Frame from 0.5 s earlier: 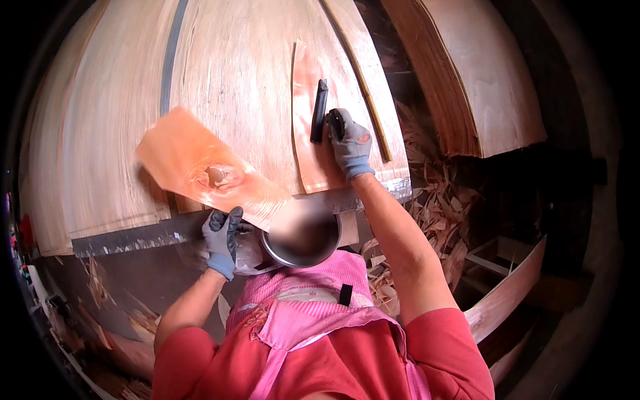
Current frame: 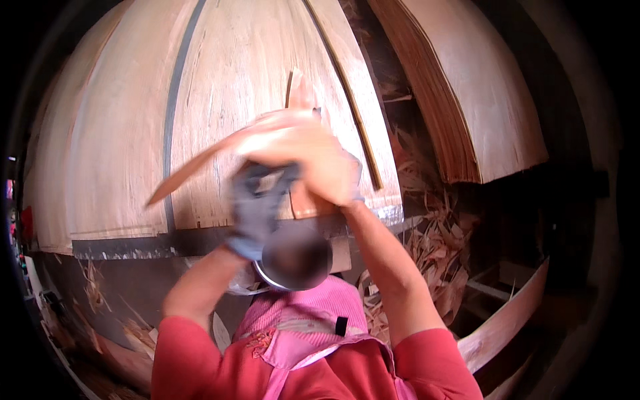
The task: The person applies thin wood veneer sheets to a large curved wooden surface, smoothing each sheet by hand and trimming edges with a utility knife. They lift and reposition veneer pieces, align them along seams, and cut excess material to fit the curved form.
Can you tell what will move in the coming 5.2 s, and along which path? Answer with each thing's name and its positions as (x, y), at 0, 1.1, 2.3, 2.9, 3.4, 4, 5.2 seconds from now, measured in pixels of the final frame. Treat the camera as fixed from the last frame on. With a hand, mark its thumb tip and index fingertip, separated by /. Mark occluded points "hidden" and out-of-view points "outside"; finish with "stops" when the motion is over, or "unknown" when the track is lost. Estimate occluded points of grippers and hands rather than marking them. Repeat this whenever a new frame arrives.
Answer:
white perforated veneer tape strip: hidden hidden hidden hidden (240, 298) (236, 301) (189, 305)
left hand: (288, 196)/(290, 170) (204, 310)/(205, 304) (232, 290)/(234, 281) (233, 297)/(232, 269) (216, 280)/(216, 255) (222, 282)/(224, 264) (224, 275)/(211, 252)
right hand: (316, 156)/(321, 152) (308, 275)/(292, 260) (278, 305)/(275, 296) (264, 308)/(267, 282) (244, 306)/(242, 289) (239, 313)/(234, 306) (207, 308)/(197, 304)

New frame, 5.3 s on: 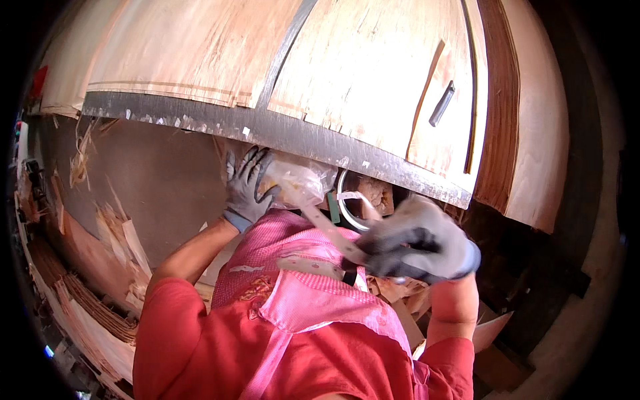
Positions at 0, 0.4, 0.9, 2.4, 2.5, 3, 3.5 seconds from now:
white perforated veneer tape strip: (330, 232) (434, 278) (440, 257) (391, 228) (385, 228) (385, 227) (395, 200)
left hand: (274, 188)/(270, 155) (250, 186)/(245, 156) (370, 250)/(372, 242) (353, 239)/(361, 231) (354, 230)/(358, 210) (362, 210)/(362, 209) (348, 180)/(343, 175)
right hand: (396, 262)/(363, 249) (521, 361)/(516, 346) (507, 292)/(511, 278) (397, 233)/(401, 210) (395, 239)/(404, 208) (406, 250)/(405, 244) (347, 219)/(379, 193)

